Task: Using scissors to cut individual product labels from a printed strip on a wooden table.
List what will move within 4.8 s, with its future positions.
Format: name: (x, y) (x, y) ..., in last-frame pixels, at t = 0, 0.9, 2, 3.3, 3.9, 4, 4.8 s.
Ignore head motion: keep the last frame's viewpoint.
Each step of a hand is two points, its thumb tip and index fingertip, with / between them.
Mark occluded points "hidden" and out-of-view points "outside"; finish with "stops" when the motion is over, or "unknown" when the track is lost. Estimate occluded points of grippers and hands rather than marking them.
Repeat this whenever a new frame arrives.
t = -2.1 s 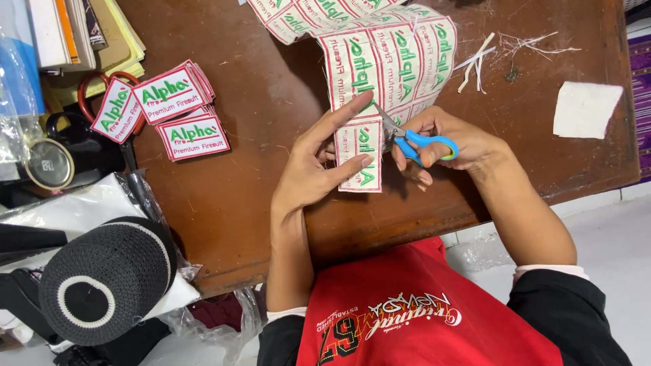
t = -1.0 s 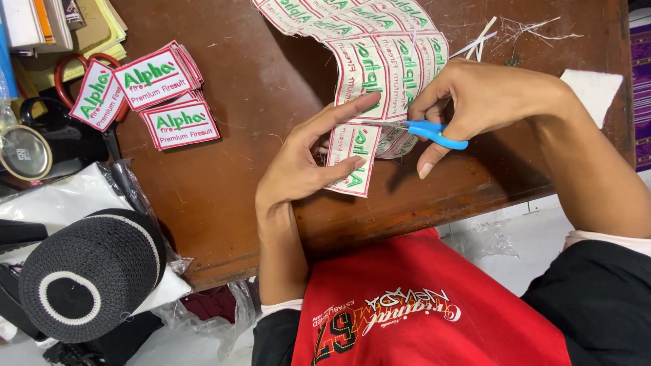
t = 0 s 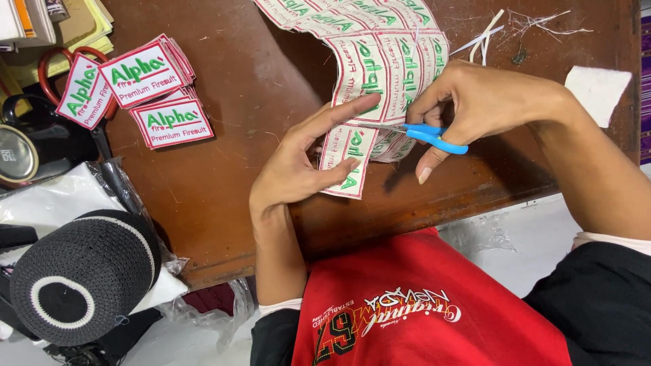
blue-handled scissors: (408, 129) (407, 132) (405, 133) (401, 133) (399, 133) stops
right hand: (418, 180)/(451, 140) (416, 182)/(451, 140) (414, 178)/(441, 149) (408, 179)/(437, 151) (405, 179)/(439, 145) (405, 179)/(441, 143) (401, 181)/(426, 155)

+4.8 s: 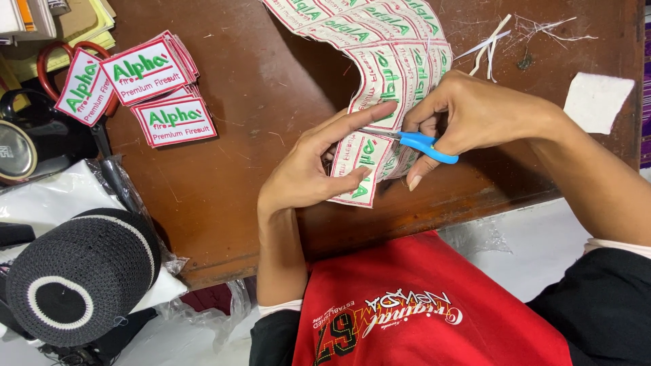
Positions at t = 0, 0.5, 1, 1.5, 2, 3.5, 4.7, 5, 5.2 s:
left hand: (368, 172)/(388, 109) (367, 175)/(390, 110) (371, 175)/(378, 105) (369, 172)/(380, 103) (370, 173)/(379, 103) (374, 177)/(385, 106) (375, 180)/(390, 108) (379, 181)/(389, 108) (380, 182)/(392, 109)
right hand: (408, 185)/(433, 159) (408, 186)/(437, 157) (409, 186)/(435, 161) (407, 184)/(425, 163) (407, 183)/(443, 150) (403, 187)/(439, 155) stops

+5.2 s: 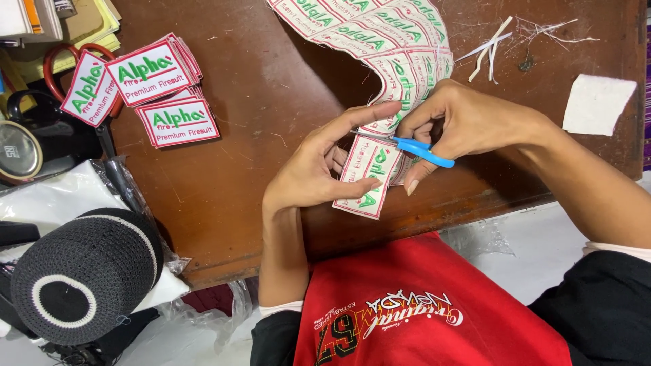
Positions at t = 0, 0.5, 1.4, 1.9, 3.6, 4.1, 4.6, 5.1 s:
blue-handled scissors: (400, 143) (400, 144) (401, 144) (401, 144) outside (566, 21) (500, 35) (496, 38)
sheet of printed Alpha labels: (393, 59) (394, 59) (395, 59) (395, 57) hidden hidden outside outside
single Alpha fabric label: (366, 176) (368, 177) (371, 177) (372, 177) (590, 17) (487, 8) (423, 41) (421, 43)
right hand: (406, 189)/(438, 154) (408, 191)/(428, 163) (408, 192)/(428, 167) (411, 193)/(424, 169) (634, 37)/(616, 13) (519, 30)/(505, 33) (452, 50)/(470, 76) (449, 52)/(465, 78)

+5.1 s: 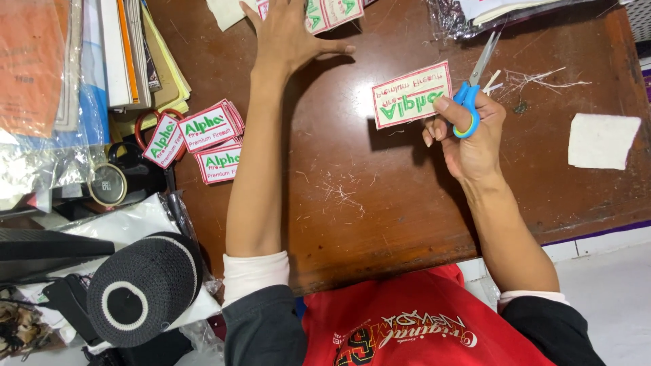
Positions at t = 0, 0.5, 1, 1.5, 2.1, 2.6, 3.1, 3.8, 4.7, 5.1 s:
blue-handled scissors: (472, 87) (450, 98) (418, 118) (409, 123) (376, 161) (371, 164) stops
sheet of printed Alpha labels: (323, 12) (299, 34) (299, 34) (299, 34) (299, 34) hidden hidden hidden hidden hidden
single Alpha fabric label: (412, 95) (393, 108) (341, 120) (332, 131) (310, 113) (320, 111) stops
left hand: (358, 51)/outside (347, 68)/(349, 54) (354, 128)/(333, 95) (346, 137)/(322, 106) (328, 119)/(321, 114) (344, 137)/(327, 117) (347, 137)/(328, 113) (350, 139)/(332, 119) stops
right hand: (435, 100)/(452, 119) (417, 113)/(433, 129) (388, 141)/(399, 130) (387, 145)/(405, 124) (362, 193)/(362, 165) (354, 194)/(359, 174) stops

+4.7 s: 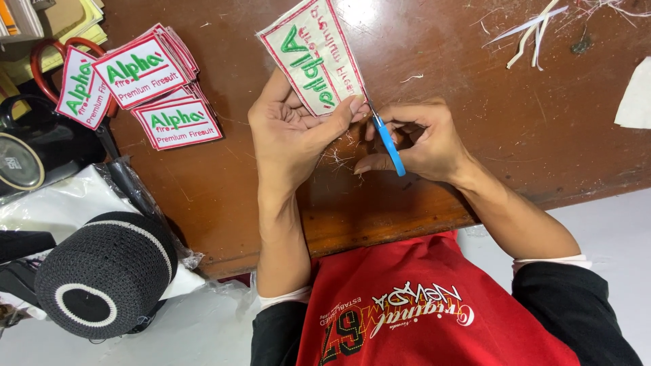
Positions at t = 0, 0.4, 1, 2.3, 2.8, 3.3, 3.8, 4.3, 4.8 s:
left hand: (359, 105)/(331, 70) (358, 104)/(328, 72) (360, 105)/(330, 69) (360, 104)/(331, 73) (352, 95)/(336, 76) stops
right hand: (356, 173)/(369, 143) (356, 170)/(369, 141) (356, 171)/(367, 140) (354, 164)/(381, 143) (356, 175)/(375, 146) (355, 172)/(375, 148) (353, 165)/(384, 145) stops

